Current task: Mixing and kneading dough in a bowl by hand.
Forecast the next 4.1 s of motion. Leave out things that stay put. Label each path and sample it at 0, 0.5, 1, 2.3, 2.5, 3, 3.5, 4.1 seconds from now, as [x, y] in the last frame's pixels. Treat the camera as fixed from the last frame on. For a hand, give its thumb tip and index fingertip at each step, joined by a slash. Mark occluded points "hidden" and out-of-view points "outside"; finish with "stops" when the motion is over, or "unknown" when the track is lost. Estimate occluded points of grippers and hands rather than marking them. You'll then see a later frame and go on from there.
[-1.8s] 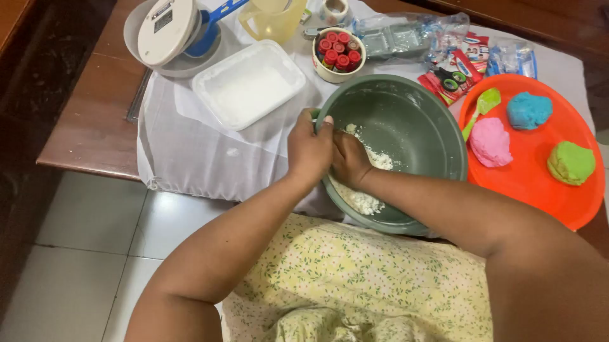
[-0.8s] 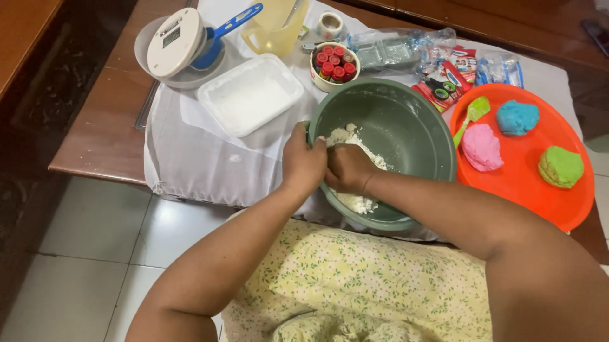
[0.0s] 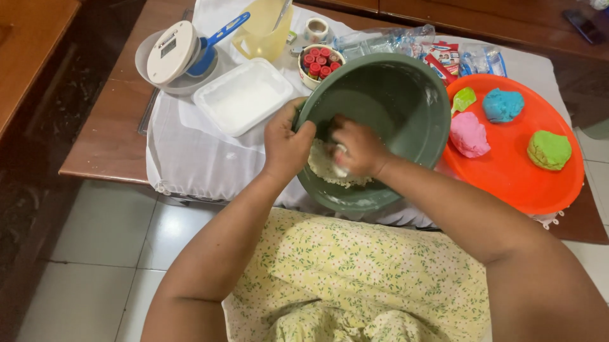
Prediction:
green plastic mixing bowl: [373, 134] [360, 125] [365, 136] [365, 137] [362, 139] [369, 132] [372, 137] [373, 135]
white crumbly dough: [333, 165] [342, 170] [339, 177] [331, 155] [334, 177] [345, 166] [355, 154] [343, 169]
left hand: [307, 127]/[314, 103] [301, 122]/[307, 102] [301, 125]/[297, 97] [306, 124]/[305, 106] [308, 125]/[304, 106] [314, 131]/[314, 118] [317, 127]/[316, 115] [312, 120]/[306, 95]
right hand: [334, 153]/[337, 143] [305, 163]/[319, 163] [318, 159]/[327, 135] [332, 183]/[341, 183] [317, 174]/[324, 172] [328, 135]/[345, 139] [324, 173]/[337, 173] [335, 147]/[343, 148]

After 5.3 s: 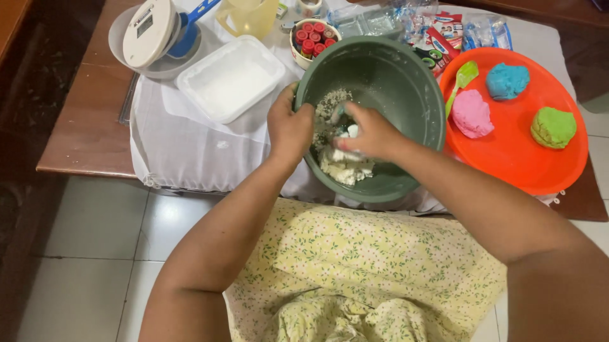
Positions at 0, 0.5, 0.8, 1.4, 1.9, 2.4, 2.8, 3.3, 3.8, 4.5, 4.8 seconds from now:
green plastic mixing bowl: [370, 120] [369, 119] [373, 120] [370, 101] [369, 112] [372, 108] [370, 111] [368, 111] [361, 108] [357, 108] [365, 117]
white crumbly dough: [346, 160] [340, 162] [343, 169] [350, 136] [350, 173] [348, 159] [335, 156] [339, 168] [338, 159] [377, 158] [377, 158]
left hand: [307, 109]/[306, 82] [308, 110]/[308, 85] [309, 109]/[307, 83] [305, 101]/[314, 64] [301, 102]/[311, 69] [302, 105]/[298, 75] [301, 108]/[299, 83] [298, 107]/[301, 86] [292, 109]/[295, 92] [296, 111]/[288, 98] [308, 123]/[294, 112]
right hand: [338, 149]/[341, 117] [310, 158]/[322, 158] [309, 153]/[326, 153] [339, 106]/[350, 110] [320, 165]/[325, 158] [330, 139]/[340, 111] [314, 156]/[325, 158] [307, 145]/[313, 147] [340, 146]/[334, 136] [375, 110]/[382, 108] [377, 106]/[393, 109]

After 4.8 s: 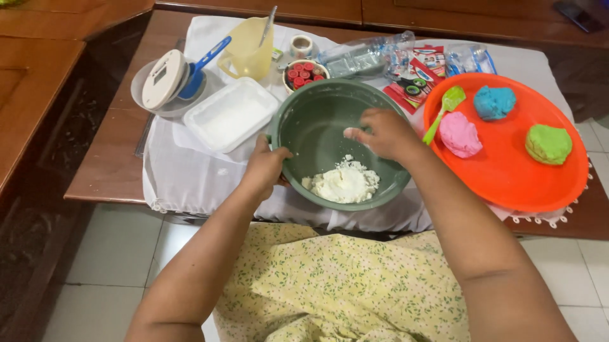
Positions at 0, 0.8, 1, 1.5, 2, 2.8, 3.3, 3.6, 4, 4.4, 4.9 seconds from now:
green plastic mixing bowl: [343, 144] [360, 148] stops
left hand: [289, 151]/[278, 142] [288, 105]/[281, 98] [293, 63]/[295, 57] [297, 59]/[295, 60] [297, 59]/[297, 57] [303, 69]/[299, 69] [319, 79]/[318, 75] [321, 77]/[318, 74] [320, 65]/[314, 59] [318, 65]/[320, 59] [303, 65]/[309, 63]
right hand: [349, 133]/[367, 136] [352, 126]/[368, 140] [343, 142]/[363, 145] [364, 146]/[370, 148] [355, 146]/[368, 152] [352, 154]/[352, 148] [350, 157]/[349, 152] stops

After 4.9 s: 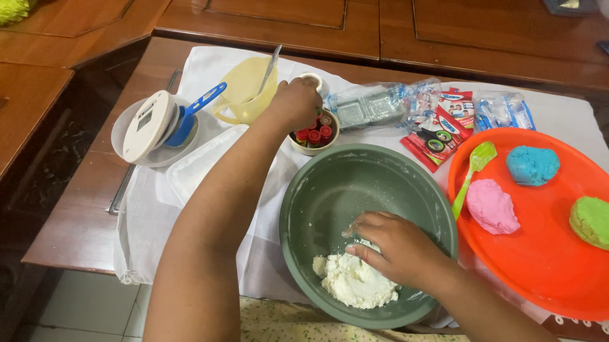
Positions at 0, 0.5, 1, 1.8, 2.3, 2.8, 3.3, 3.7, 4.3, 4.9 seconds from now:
small red-capped food colouring bottle: hidden hidden hidden [331, 122] [366, 229] [365, 222] [371, 233] [380, 253] [389, 262] [384, 269]
left hand: [307, 113]/[315, 111] [305, 102]/[304, 104] [305, 111]/[296, 106] [322, 126]/[325, 109] [359, 237]/[362, 205] [363, 216]/[334, 216] [375, 251]/[363, 215] [386, 278]/[371, 247] [382, 291]/[388, 258] [365, 297]/[382, 261]
right hand: [352, 250]/[352, 238] [352, 249]/[352, 237] [351, 251]/[352, 239] [368, 218]/[374, 219] [382, 228]/[408, 234] [353, 236]/[372, 218] [361, 247]/[377, 232] [369, 263]/[389, 258] [373, 266]/[387, 253] [390, 264]/[386, 249]

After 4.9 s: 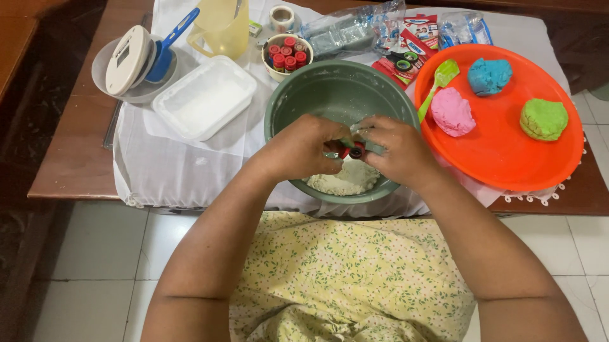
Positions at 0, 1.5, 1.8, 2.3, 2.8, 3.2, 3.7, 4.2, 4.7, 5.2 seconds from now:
small red-capped food colouring bottle: [357, 150] [357, 152] [357, 152] [357, 151] [358, 152] [359, 142] [358, 142] [355, 148] [292, 41] hidden
left hand: [340, 166]/[353, 137] [339, 167]/[355, 141] [340, 167]/[354, 141] [340, 168]/[354, 142] [340, 166]/[355, 141] [342, 145]/[346, 133] [352, 145]/[346, 136] [349, 153]/[345, 148] [295, 48]/[292, 35] [282, 22]/[279, 7]
right hand: [363, 152]/[358, 139] [366, 147]/[360, 140] [366, 147]/[361, 140] [367, 148]/[360, 141] [366, 149]/[360, 141] [353, 157]/[358, 150] [349, 155]/[361, 147] [344, 155]/[361, 159] [358, 152]/[360, 119] [364, 141]/[363, 121]

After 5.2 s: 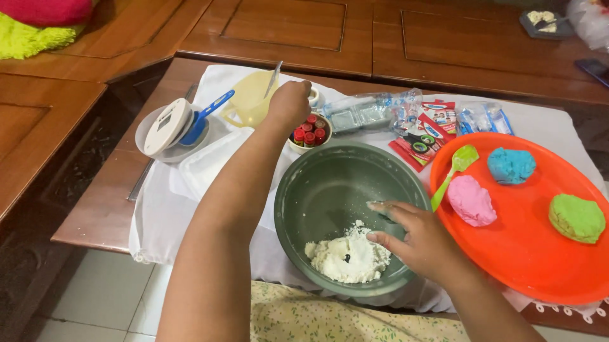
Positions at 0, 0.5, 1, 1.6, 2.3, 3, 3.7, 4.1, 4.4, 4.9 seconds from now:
green plastic mixing bowl: [352, 219] [352, 219] [352, 222] [365, 211] [364, 224] [360, 221] [356, 228] stops
white crumbly dough: [349, 257] [349, 257] [349, 257] [349, 257] [325, 240] [320, 244] [321, 259] [326, 260] [327, 254] [328, 266]
left hand: [305, 105]/[304, 93] [304, 118]/[301, 111] [294, 234]/[270, 219] [331, 162]/[324, 140] [296, 188]/[299, 172] [290, 190]/[290, 175] stops
right hand: [372, 236]/[373, 214] [374, 234]/[372, 214] [389, 235]/[388, 219] [365, 237]/[365, 223] [312, 217]/[321, 202] [315, 272]/[316, 216] [291, 222]/[293, 224] [296, 221]/[304, 222] [313, 226]/[319, 229] [291, 222]/[294, 228]

